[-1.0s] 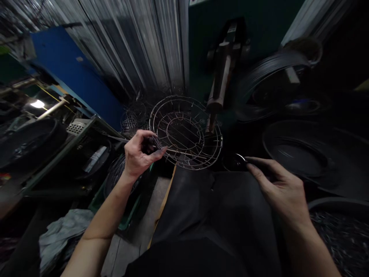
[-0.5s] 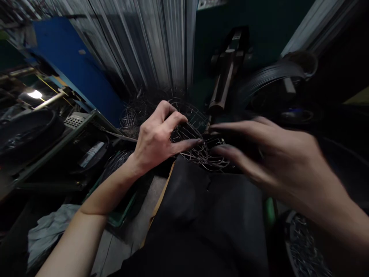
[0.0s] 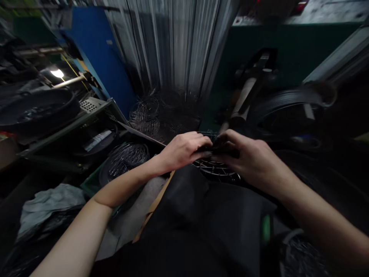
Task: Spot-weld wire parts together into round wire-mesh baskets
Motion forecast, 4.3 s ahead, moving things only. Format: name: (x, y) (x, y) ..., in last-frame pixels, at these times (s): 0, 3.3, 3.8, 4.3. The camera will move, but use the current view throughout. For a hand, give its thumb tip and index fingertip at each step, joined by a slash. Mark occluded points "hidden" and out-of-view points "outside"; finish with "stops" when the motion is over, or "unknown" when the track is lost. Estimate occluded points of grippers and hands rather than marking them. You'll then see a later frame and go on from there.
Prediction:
round wire basket frame with spokes: hidden (208, 195) (210, 191) (204, 186)
left hand: (211, 155)/(210, 150) (196, 173)/(194, 166) (194, 175)/(193, 166) (188, 159)/(199, 159)
right hand: (214, 158)/(216, 151) (270, 183)/(268, 184) unknown

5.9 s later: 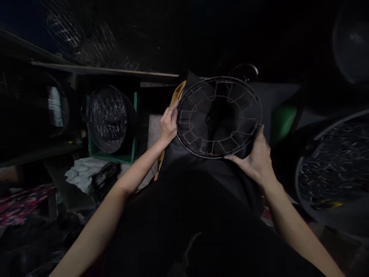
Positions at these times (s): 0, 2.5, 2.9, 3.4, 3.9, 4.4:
round wire basket frame with spokes: (218, 119) (221, 133) (211, 129) (214, 125) (215, 124) (221, 114)
large wire ring: (219, 118) (220, 135) (210, 131) (214, 126) (215, 125) hidden
round wire grate with parallel bars: hidden (248, 134) (213, 121) (215, 121) (215, 121) (218, 117)
left hand: (176, 110)/(180, 102) (194, 151)/(210, 150) (181, 99)/(187, 87) (185, 102)/(189, 91) (182, 103)/(186, 94) (175, 105)/(174, 101)
right hand: (225, 154)/(263, 122) (328, 113)/(309, 108) (266, 93)/(260, 86) (263, 124)/(269, 107) (249, 134)/(254, 121) (264, 135)/(254, 130)

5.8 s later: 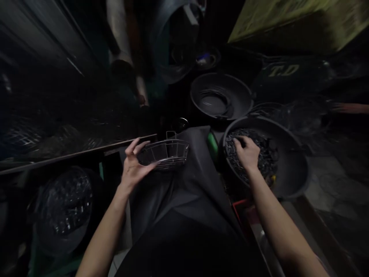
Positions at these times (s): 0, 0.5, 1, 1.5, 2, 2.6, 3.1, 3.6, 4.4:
round wire basket frame with spokes: (163, 155) (166, 155) (169, 154) (171, 154) (163, 141) (150, 131) (147, 120) (144, 115) (142, 112)
small bent wire piece: hidden hidden hidden (205, 154) (185, 146) (152, 134) (149, 123) (147, 119) (145, 115)
left hand: (161, 162)/(140, 138) (163, 165)/(152, 139) (161, 162)/(159, 139) (157, 161)/(161, 142) (149, 152)/(155, 133) (141, 144)/(144, 127) (137, 133)/(140, 117) (137, 127)/(137, 113) (138, 124)/(137, 109)

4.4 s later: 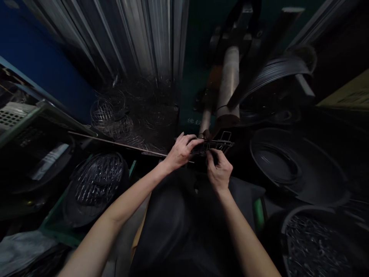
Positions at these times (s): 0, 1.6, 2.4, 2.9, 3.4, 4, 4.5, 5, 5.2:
round wire basket frame with spokes: (209, 147) (207, 187) (209, 186) (212, 190) (214, 176) (207, 171) (205, 160) (203, 156) (203, 156)
small bent wire piece: hidden hidden hidden hidden hidden (212, 170) (206, 158) stops
left hand: (194, 151)/(202, 140) (193, 189)/(196, 167) (192, 183)/(202, 166) (192, 187)/(205, 173) (193, 178)/(204, 163) (191, 173)/(203, 163) (188, 164)/(199, 152) (191, 159)/(200, 148) (192, 158)/(201, 148)
right hand: (208, 153)/(207, 151) (305, 273)/(310, 276) (309, 274)/(297, 270) outside unknown

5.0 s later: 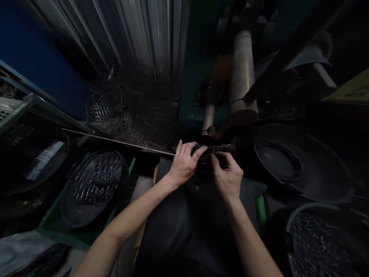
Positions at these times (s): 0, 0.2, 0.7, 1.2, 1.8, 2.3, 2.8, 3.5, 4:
round wire basket frame with spokes: (209, 155) (209, 154) (211, 151) (212, 148) (214, 147) (214, 144) (215, 184) stops
small bent wire piece: (210, 155) (212, 154) (213, 149) (213, 147) (214, 145) (214, 146) hidden hidden hidden
left hand: (195, 158)/(205, 146) (196, 157)/(206, 146) (198, 154)/(208, 144) (199, 153)/(208, 141) (199, 151)/(209, 139) (198, 151)/(206, 143) (203, 183)/(218, 169) (197, 183)/(205, 164) (201, 186)/(203, 164)
right hand: (212, 155)/(212, 155) (213, 153)/(213, 155) (214, 148)/(215, 151) (215, 147)/(215, 149) (216, 144)/(216, 145) (217, 147)/(214, 147) unknown

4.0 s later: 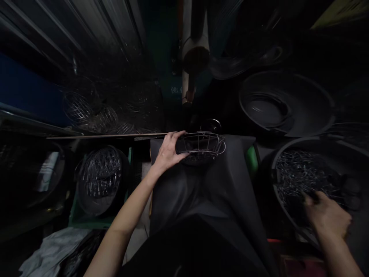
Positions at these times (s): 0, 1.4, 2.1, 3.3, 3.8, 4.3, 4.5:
round wire basket frame with spokes: (200, 146) (190, 125) (190, 114) (194, 128) (197, 146) (195, 139) (197, 143)
small bent wire piece: hidden (192, 124) (191, 113) hidden hidden hidden hidden
left hand: (189, 152)/(186, 131) (183, 132)/(184, 116) (183, 123)/(183, 106) (188, 137)/(184, 115) (182, 154)/(174, 133) (181, 147)/(182, 129) (187, 149)/(188, 130)
right hand: (304, 192)/(317, 195) (191, 124)/(193, 125) (191, 114)/(192, 115) (289, 162)/(289, 163) (282, 193)/(290, 199) (295, 182)/(291, 183) (274, 181)/(273, 183)

